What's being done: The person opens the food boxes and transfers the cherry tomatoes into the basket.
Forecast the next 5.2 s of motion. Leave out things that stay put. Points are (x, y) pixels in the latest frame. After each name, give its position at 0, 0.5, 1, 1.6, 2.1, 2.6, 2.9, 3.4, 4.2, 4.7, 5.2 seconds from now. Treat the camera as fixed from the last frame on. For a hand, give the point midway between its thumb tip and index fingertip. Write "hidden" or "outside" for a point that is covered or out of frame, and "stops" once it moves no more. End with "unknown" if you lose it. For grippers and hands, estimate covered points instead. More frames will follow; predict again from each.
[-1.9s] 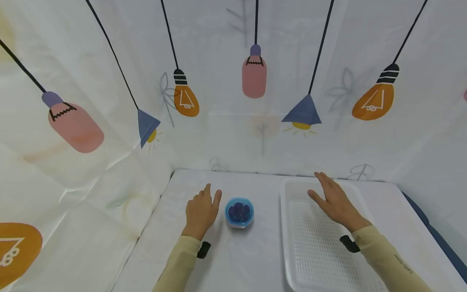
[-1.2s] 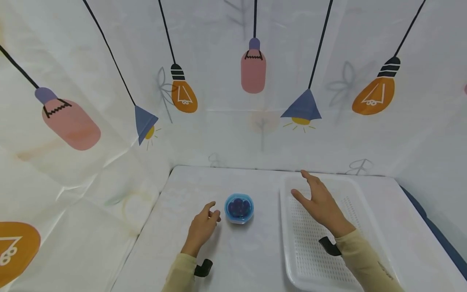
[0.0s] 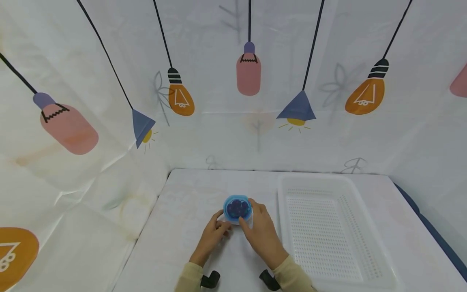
blue plastic lid: (237, 208) (237, 208) (238, 208) (238, 207) (237, 206) (236, 200) (240, 192) (235, 179) (242, 179) (247, 185) (247, 191)
right hand: (245, 212) (242, 224) (245, 224) (248, 224) (244, 221) (246, 208) (251, 195) (249, 186) (251, 191) (257, 194) (259, 199)

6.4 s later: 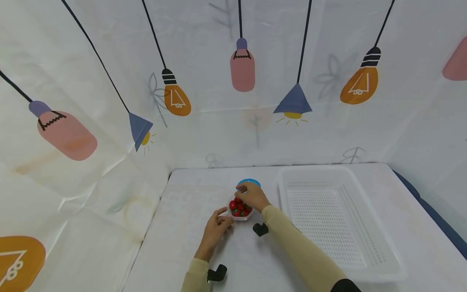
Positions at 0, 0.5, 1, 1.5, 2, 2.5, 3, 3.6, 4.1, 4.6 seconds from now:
right hand: (235, 193) (231, 199) (233, 205) (232, 205) (234, 210) (232, 210) (232, 210) (231, 211) (231, 209) (232, 205)

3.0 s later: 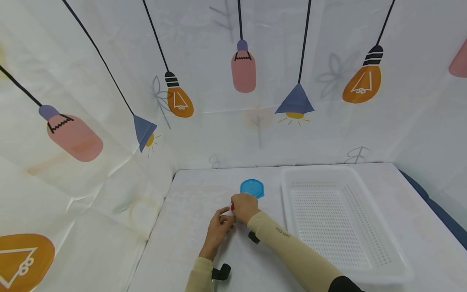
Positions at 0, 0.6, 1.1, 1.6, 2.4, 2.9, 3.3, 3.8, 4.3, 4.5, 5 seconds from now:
red cherry tomato: (233, 206) (233, 207) (234, 205) (236, 202) (240, 185) (256, 174) (275, 165) (293, 166) (298, 176) (297, 181) (297, 191)
right hand: (234, 210) (233, 211) (233, 209) (234, 205) (240, 189) (257, 176) (274, 168) (295, 169) (300, 180) (300, 185) (299, 195)

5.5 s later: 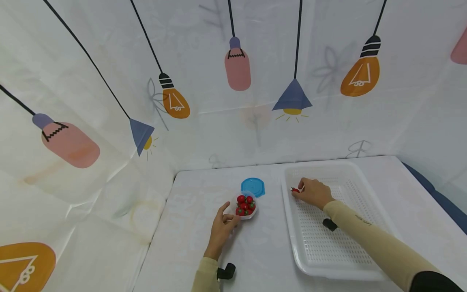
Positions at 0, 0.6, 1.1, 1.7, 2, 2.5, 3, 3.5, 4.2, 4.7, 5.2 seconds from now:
right hand: (300, 194) (295, 179) (275, 165) (249, 166) (239, 175) (240, 196) (239, 199) (242, 200) (236, 204) stops

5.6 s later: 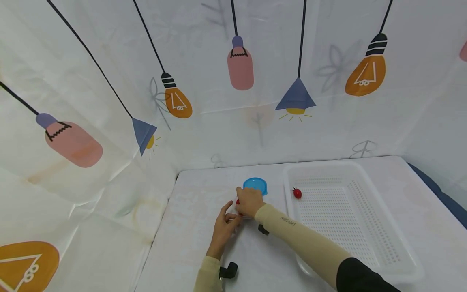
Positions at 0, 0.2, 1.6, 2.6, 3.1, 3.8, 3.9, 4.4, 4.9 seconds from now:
red cherry tomato: (238, 201) (238, 202) (241, 198) (256, 176) (268, 169) (300, 175) (304, 177) (308, 185) (307, 192)
right hand: (240, 204) (239, 205) (241, 203) (256, 180) (268, 171) (302, 178) (305, 180) (310, 189) (309, 195)

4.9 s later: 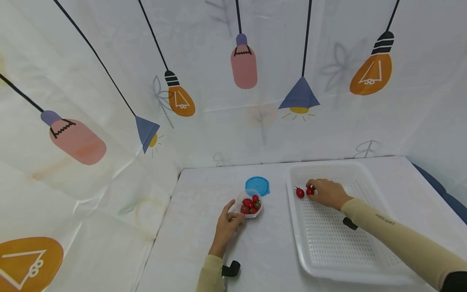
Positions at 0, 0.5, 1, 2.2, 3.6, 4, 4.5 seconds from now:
right hand: (312, 195) (312, 195) (310, 191) (276, 176) (244, 209) (244, 212) (244, 214)

